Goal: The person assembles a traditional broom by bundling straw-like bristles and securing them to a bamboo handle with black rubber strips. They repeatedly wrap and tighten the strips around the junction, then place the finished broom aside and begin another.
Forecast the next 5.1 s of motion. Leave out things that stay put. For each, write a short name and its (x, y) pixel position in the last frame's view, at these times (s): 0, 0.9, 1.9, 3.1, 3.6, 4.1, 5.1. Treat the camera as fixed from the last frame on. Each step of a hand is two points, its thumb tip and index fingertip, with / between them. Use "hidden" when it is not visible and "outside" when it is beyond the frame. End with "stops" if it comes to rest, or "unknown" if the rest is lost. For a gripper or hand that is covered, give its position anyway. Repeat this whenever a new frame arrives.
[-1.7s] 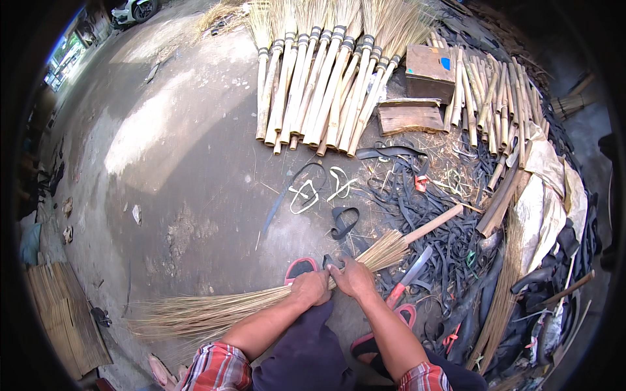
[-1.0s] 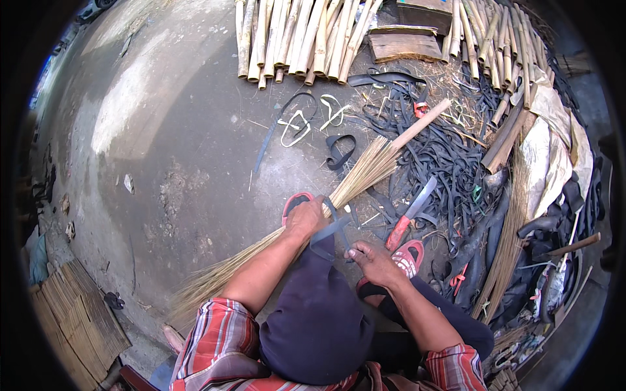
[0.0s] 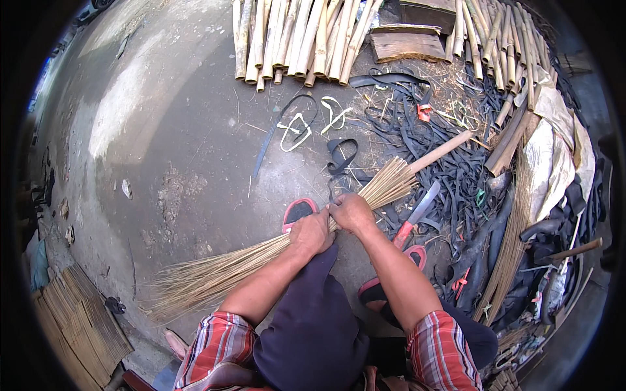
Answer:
straw broom with bamboo handle: (321, 226) (336, 239) (325, 226) (325, 220) (336, 221) (337, 225) (326, 229)
black rubber strip: (333, 198) (342, 233) (341, 218) (329, 213) hidden hidden (331, 234)
left hand: (332, 233)/(325, 210) (349, 236)/(345, 241) (347, 224)/(332, 214) (348, 218)/(333, 215) (355, 229)/(344, 216) (352, 230)/(345, 218) (345, 224)/(339, 222)
right hand: (325, 200)/(335, 210) (347, 225)/(348, 219) (341, 233)/(345, 231) (315, 242)/(319, 245) (379, 218)/(380, 204) (358, 217)/(356, 209) (422, 202)/(424, 196)

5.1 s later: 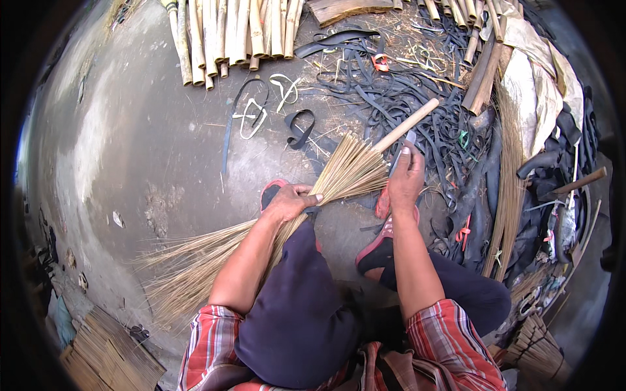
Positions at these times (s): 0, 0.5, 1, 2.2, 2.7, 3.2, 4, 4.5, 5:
straw broom with bamboo handle: (304, 205) (308, 197) (309, 195) (303, 193) (308, 193) stops
knife with red handle: (395, 171) (396, 174) (426, 166) (358, 175) (354, 189) (347, 198) (357, 192) (381, 180) (374, 179)
left hand: (321, 196)/(318, 195) (320, 205)/(310, 188) (320, 201)/(310, 188) (305, 195)/(301, 188) (315, 198)/(307, 187) (315, 197)/(309, 187) (323, 204)/(309, 190) (327, 205)/(318, 194) (323, 204)/(311, 189)
right hand: (397, 155)/(399, 149) (383, 188)/(392, 187) (409, 187)/(414, 184) (375, 205)/(381, 201) (373, 215)/(381, 207) (368, 215)/(376, 208) (377, 216)/(384, 208) (391, 204)/(397, 199) (384, 206)/(390, 198)

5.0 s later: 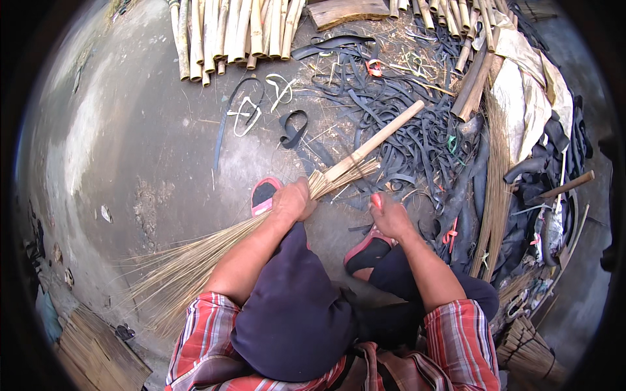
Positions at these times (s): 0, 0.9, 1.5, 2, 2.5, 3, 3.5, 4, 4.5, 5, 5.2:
knife with red handle: (365, 179) (363, 179) (358, 184) (372, 180) (363, 182) (372, 180) (345, 192) (387, 170) (376, 174) (359, 189) (365, 180)
right hand: (373, 206)/(379, 199) (372, 206)/(377, 200) (370, 209)/(378, 205) (385, 200)/(392, 194) (365, 213)/(372, 208) (382, 204)/(388, 196) (363, 216)/(369, 209) (381, 200)/(388, 195) (390, 191)/(397, 186) (371, 208)/(378, 202) (361, 215)/(368, 209)

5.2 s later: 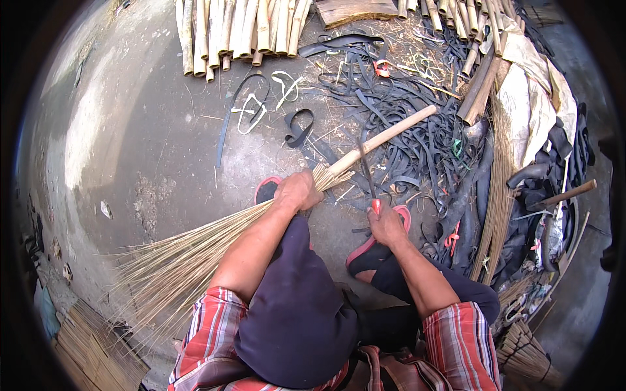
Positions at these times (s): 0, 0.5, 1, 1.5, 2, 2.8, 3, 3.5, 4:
knife with red handle: (370, 182) (351, 196) (341, 197) (342, 195) (339, 195) (332, 197) (339, 194) (353, 185) (351, 185)
right hand: (365, 217)/(372, 210) (359, 221)/(367, 215) (351, 225)/(359, 220) (352, 223)/(360, 217) (347, 224)/(356, 218) (343, 223)/(351, 216) (348, 218)/(357, 213) stops

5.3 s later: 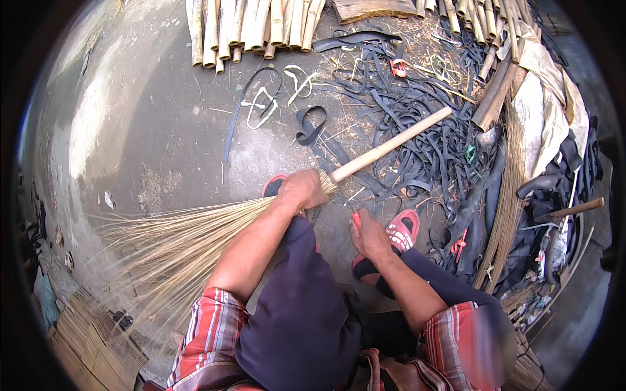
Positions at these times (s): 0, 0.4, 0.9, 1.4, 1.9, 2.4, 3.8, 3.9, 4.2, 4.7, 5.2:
straw broom with bamboo handle: (307, 190) (302, 189) (304, 189) (307, 190) (311, 196) (293, 198) (292, 186) (292, 186) (287, 187) stops
knife with red handle: (345, 197) (346, 194) (348, 194) (341, 192) (390, 196) stops
black rubber strip: hidden hidden hidden hidden hidden hidden hidden hidden hidden (429, 256) (455, 238)
left hand: (321, 200)/(309, 187) (319, 195)/(303, 184) (322, 196)/(306, 183) (329, 201)/(318, 199) (338, 211)/(318, 192) (307, 207)/(299, 184) (313, 188)/(300, 178) (313, 188)/(298, 178) (309, 189)/(294, 177) (304, 187)/(291, 173) (304, 187)/(291, 173)
right hand: (354, 221)/(362, 215) (349, 221)/(357, 216) (350, 222)/(358, 217) (345, 221)/(353, 215) (337, 204)/(320, 170) (334, 181)/(332, 177) (441, 187)/(443, 187) (445, 186)/(446, 187) (456, 167)/(460, 157) (436, 251)/(438, 249) (459, 216)/(456, 216)

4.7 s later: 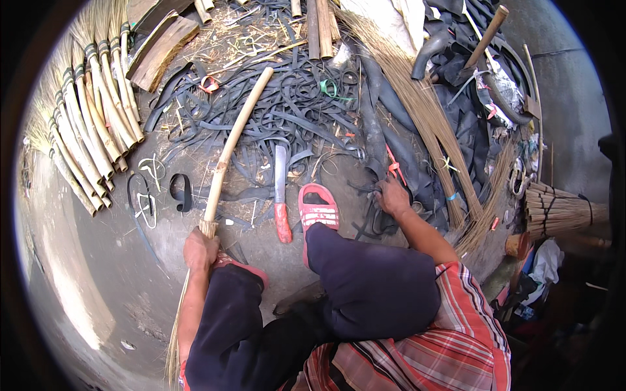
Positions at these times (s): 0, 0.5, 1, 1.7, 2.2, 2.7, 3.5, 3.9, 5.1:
straw broom with bamboo handle: (202, 249) (202, 248) (213, 242) (220, 241) (212, 254) (224, 246) stops
black rubber strip: (375, 200) (375, 171) (222, 188) (220, 225) (231, 234) (225, 228) (229, 230) stops
left hand: (216, 238)/(203, 235) (216, 238)/(202, 235) (225, 235)/(213, 230) (223, 229)/(213, 225) (235, 257)/(231, 243) (237, 239)/(225, 232) (231, 238)/(221, 232) (230, 239)/(219, 229) (240, 238)/(238, 236)
right hand: (376, 192)/(378, 188) (363, 149)/(363, 151) (229, 189)/(231, 191) (216, 216)/(224, 225) (245, 224)/(253, 224) (221, 207)/(229, 200) (233, 226)/(241, 223) (220, 225)/(229, 231) (228, 216)/(235, 229)

